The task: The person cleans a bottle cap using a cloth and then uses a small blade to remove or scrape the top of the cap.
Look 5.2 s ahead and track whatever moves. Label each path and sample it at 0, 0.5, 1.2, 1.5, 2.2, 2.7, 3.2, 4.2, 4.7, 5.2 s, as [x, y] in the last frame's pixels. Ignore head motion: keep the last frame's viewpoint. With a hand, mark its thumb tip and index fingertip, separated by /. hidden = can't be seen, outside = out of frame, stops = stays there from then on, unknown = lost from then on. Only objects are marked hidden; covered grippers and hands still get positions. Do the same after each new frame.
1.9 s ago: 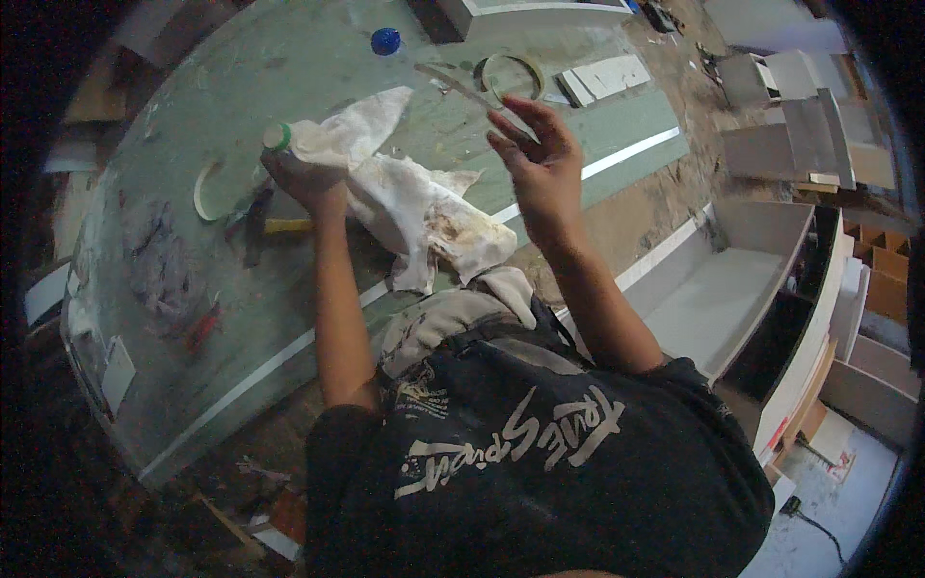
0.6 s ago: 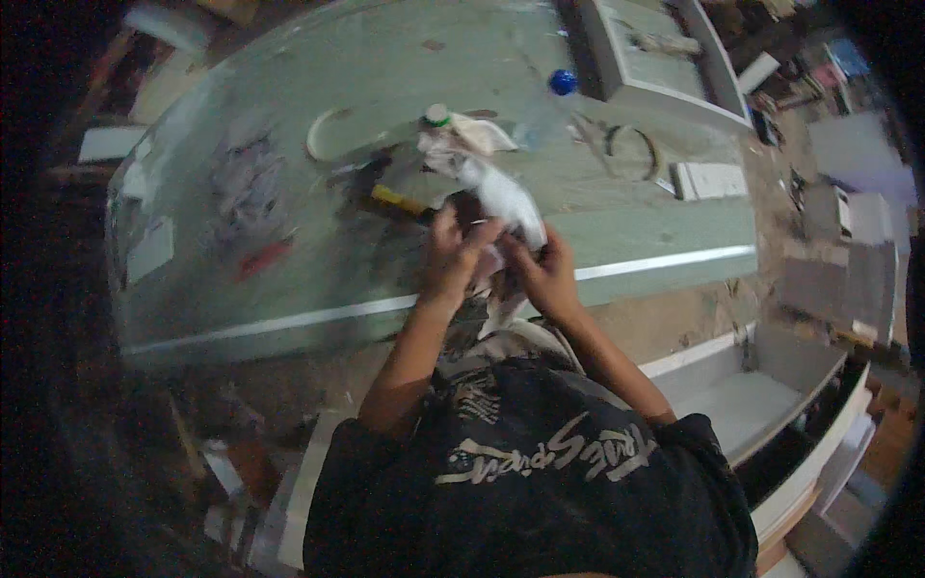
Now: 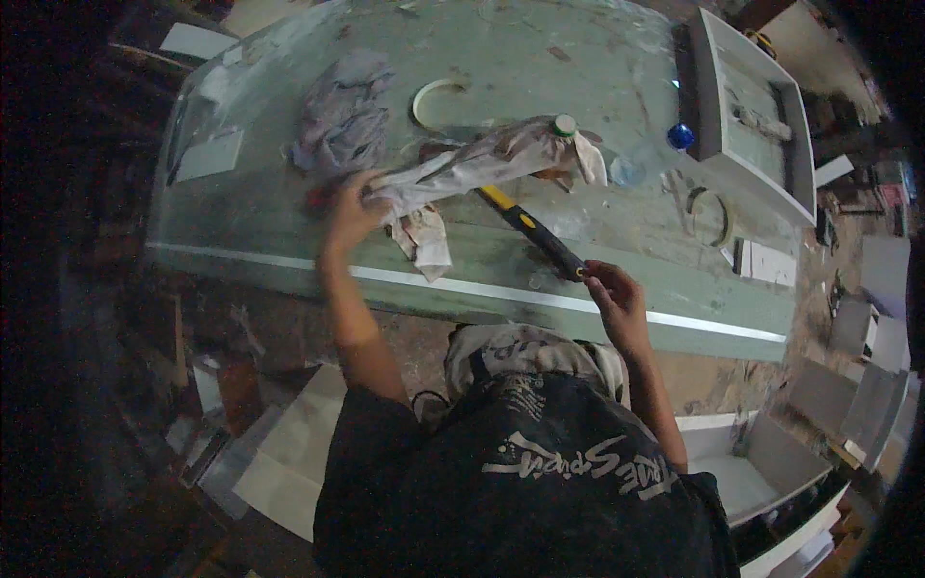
large stained white cloth: [441, 185] [483, 183] stops
red utility knife: [321, 195] [347, 201] [421, 223] [567, 229] [613, 244] [643, 255] [631, 299] [715, 268] [709, 261] [720, 289]
left hand: [389, 202]/[380, 174] [335, 205]/[335, 189] [426, 244]/[415, 229] [531, 297]/[537, 228] [572, 320]/[576, 235] [615, 246]/[628, 257] [646, 211]/[634, 296] [656, 267]/[679, 236] [668, 309]/[677, 255] [679, 345]/[676, 276]
right hand: [592, 278]/[587, 265] [574, 284]/[573, 272] [499, 283]/[499, 258] [543, 267]/[563, 244] [577, 275]/[602, 252] [619, 252]/[629, 264] [625, 306]/[642, 296] [671, 288]/[686, 268] [669, 283]/[689, 265] [704, 275]/[726, 256]

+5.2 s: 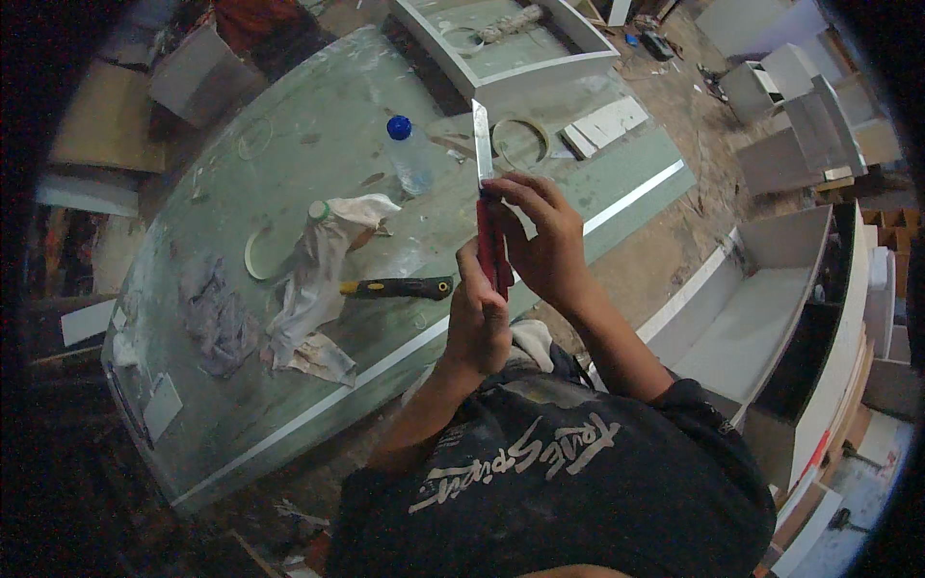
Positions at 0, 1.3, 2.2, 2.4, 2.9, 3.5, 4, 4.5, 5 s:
green-capped bottle of amber liquid: [334, 224] [334, 224] [334, 224] [327, 236] [298, 255] [305, 241] [302, 242] [334, 209] [334, 209]
large stained white cloth: [308, 299] [308, 299] [289, 325] [305, 285] [310, 307] [324, 266] [299, 276] [327, 277] [339, 280]
red utility knife: [490, 224] [516, 221] [433, 237] [374, 249] [334, 273] [320, 280] [308, 285] [342, 278] [363, 268]
left hand: [492, 302]/[483, 235] [549, 277]/[499, 224] [328, 256]/[304, 243] [314, 262]/[297, 247] [309, 274]/[297, 263] [325, 260]/[307, 242] [306, 272]/[269, 278] [335, 272]/[307, 273] [357, 264]/[328, 265]
right hand: [499, 213]/[494, 184] [531, 191]/[521, 219] [421, 252]/[424, 256] [367, 259]/[371, 267] [338, 270]/[340, 286] [321, 290]/[330, 302] [304, 285]/[336, 296] [338, 282]/[359, 288] [366, 280]/[386, 283]

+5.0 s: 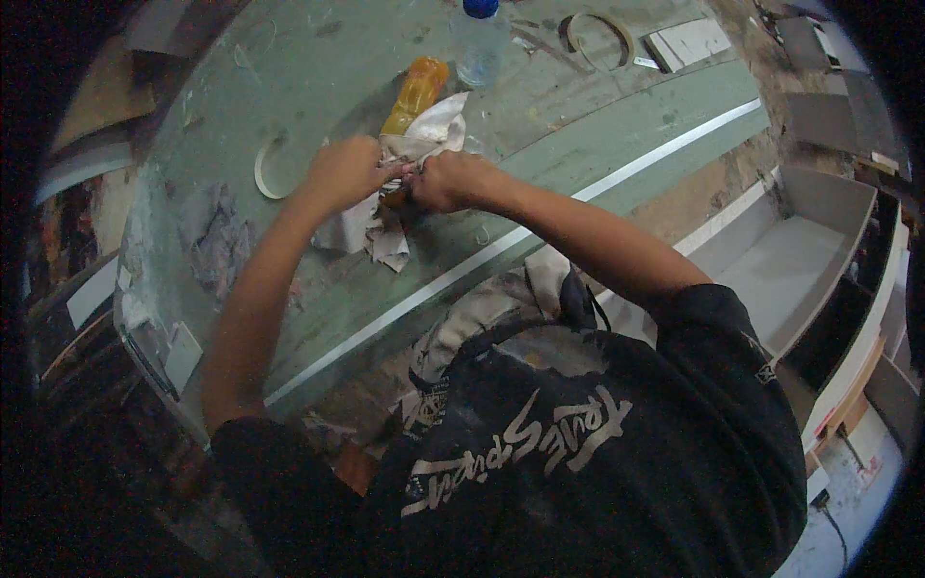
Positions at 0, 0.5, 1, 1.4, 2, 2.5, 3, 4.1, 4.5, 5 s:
green-capped bottle of amber liquid: [415, 98] [415, 98] [415, 98] [372, 92] [388, 123] [337, 137] [302, 177] [299, 201] [308, 211] hidden
large stained white cloth: [384, 191] [396, 187] [367, 178] [344, 176] [337, 189] [282, 188] [276, 207] [253, 188] [281, 187] [304, 209]
red utility knife: [410, 172] [427, 167] [475, 161] [458, 164] [343, 187] [397, 213] [353, 141] [391, 123] [382, 108] [408, 161]
left hand: [406, 169]/[366, 171] [413, 174]/[386, 165] [353, 157]/[332, 146] [322, 189]/[303, 136] [314, 157]/[305, 131] [229, 163]/[213, 158] [243, 174]/[228, 159] [208, 174]/[225, 127] [285, 222]/[259, 202] [332, 237]/[272, 247]
right hand: [417, 187]/[438, 188] [438, 199]/[454, 179] [463, 156]/[490, 161] [466, 153]/[473, 197] [346, 181]/[358, 217] [401, 198]/[418, 220] [343, 134]/[367, 175] [341, 176]/[361, 155] [325, 163]/[342, 141] [376, 176]/[392, 162]

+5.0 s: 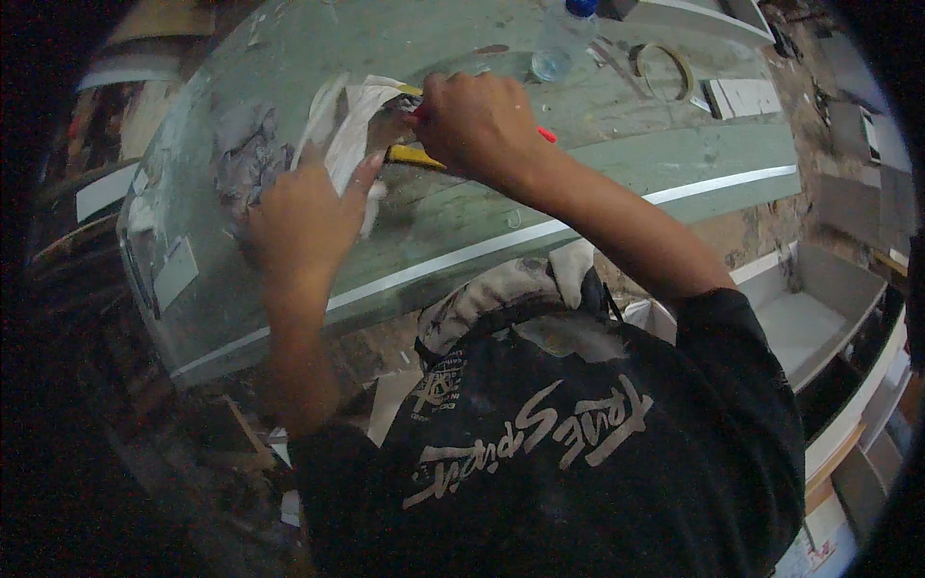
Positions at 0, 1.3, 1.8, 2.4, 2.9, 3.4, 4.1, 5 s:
green-capped bottle of amber liquid: hidden [414, 160] [403, 114] [439, 87] [452, 96] [451, 101] [442, 102] [474, 76]
large stained white cloth: [347, 137] [436, 230] [435, 161] [441, 151] [351, 166] [279, 146] stops
red utility knife: [462, 118] hidden [572, 33] [478, 85] [508, 82] [505, 91] [496, 99] [511, 75]
left hand: [368, 168]/[304, 164] [439, 183]/[409, 156] [428, 158]/[412, 122] [407, 102]/[405, 77] [226, 96]/[242, 97] [305, 65]/[199, 96] [391, 46]/[401, 50] [394, 85]/[377, 58]
right hand: [429, 123]/[447, 116] outside [532, 37]/[564, 56] [431, 100]/[447, 84] [460, 77]/[472, 64] [459, 90]/[473, 78] [463, 90]/[465, 83] [465, 87]/[485, 61]

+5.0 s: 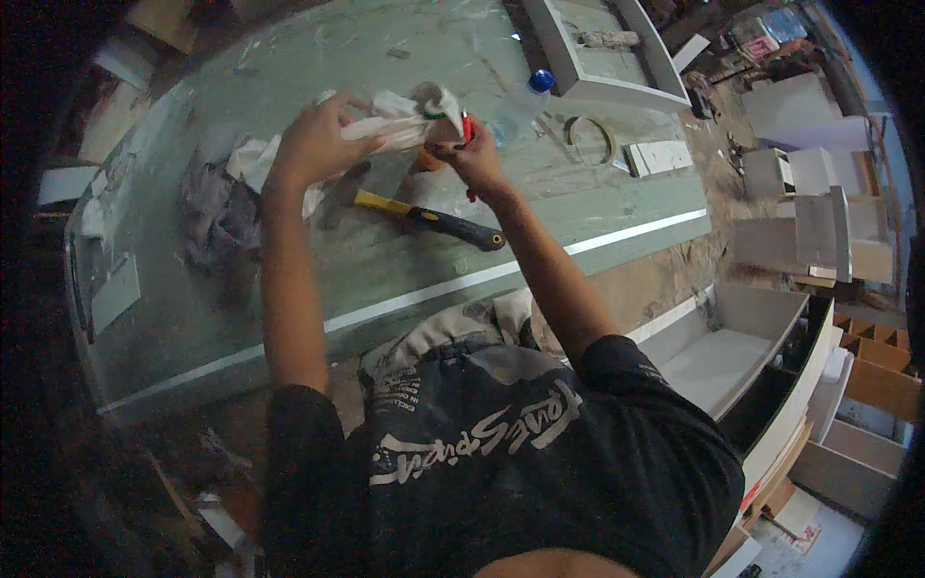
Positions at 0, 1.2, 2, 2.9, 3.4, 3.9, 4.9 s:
green-capped bottle of amber liquid: [432, 139] [416, 146] [413, 140] [420, 151] [412, 146] [425, 107] [430, 130]
red utility knife: [467, 139] [388, 167] [408, 174] [381, 182] [401, 168] [430, 137] [404, 161]
left hand: [377, 134]/[363, 109] [384, 105]/[378, 100] [347, 56]/[336, 54] [380, 88]/[386, 79] [360, 36]/[355, 32] [381, 49]/[377, 41] [362, 60]/[359, 57]
right hand: [430, 145]/[446, 126] [389, 160]/[375, 196] [410, 165]/[415, 202] [383, 151]/[363, 195] [404, 162]/[400, 202] [457, 103]/[418, 131] [409, 156]/[397, 171]

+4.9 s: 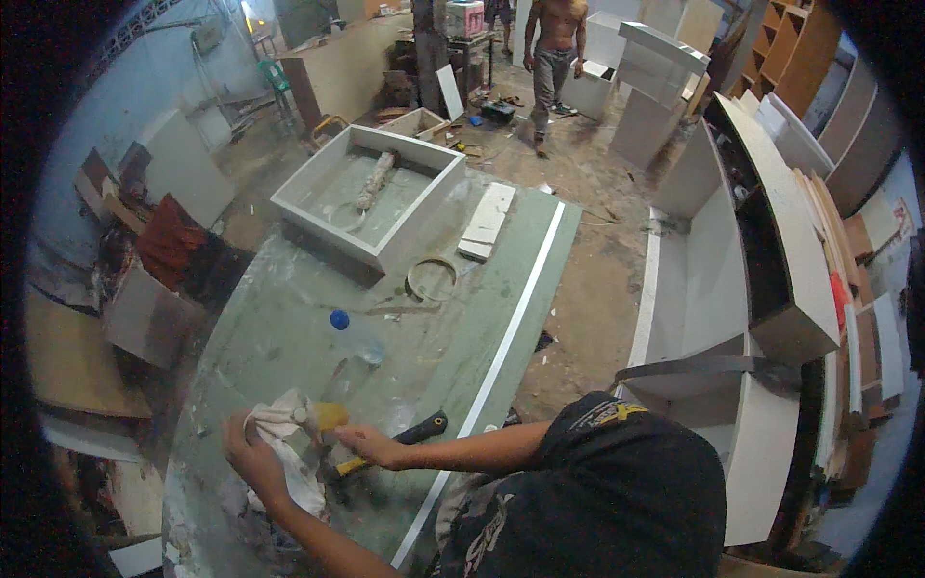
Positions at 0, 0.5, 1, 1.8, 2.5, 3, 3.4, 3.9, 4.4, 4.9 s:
green-capped bottle of amber liquid: [321, 416] [319, 440] [348, 434] [345, 439] [358, 434] [373, 438] [380, 443] [368, 451] [385, 444] [372, 404]
red utility knife: [335, 435] [341, 418] [362, 417] [351, 410] [367, 409] [338, 391] [362, 413] [396, 442] [414, 424] [388, 382]
small white cloth scrap: hidden hidden hidden hidden hidden hidden [352, 458] [328, 475] [202, 449] [289, 450]
left hand: [246, 419]/[244, 415] [252, 429]/[256, 418] [265, 388]/[270, 373] [286, 378]/[294, 369] [383, 421]/[347, 422] [371, 426]/[353, 415] [396, 443]/[379, 425] [368, 462]/[329, 443] [233, 436]/[205, 443] [345, 412]/[345, 403]
right hand: [333, 433]/[340, 442] [332, 458]/[316, 424] [341, 446]/[343, 409] [350, 422]/[365, 411] [369, 417]/[376, 401] [344, 402]/[337, 377] [364, 191]/[374, 171] [386, 491]/[357, 433] [400, 458]/[388, 433] [385, 409]/[365, 388]

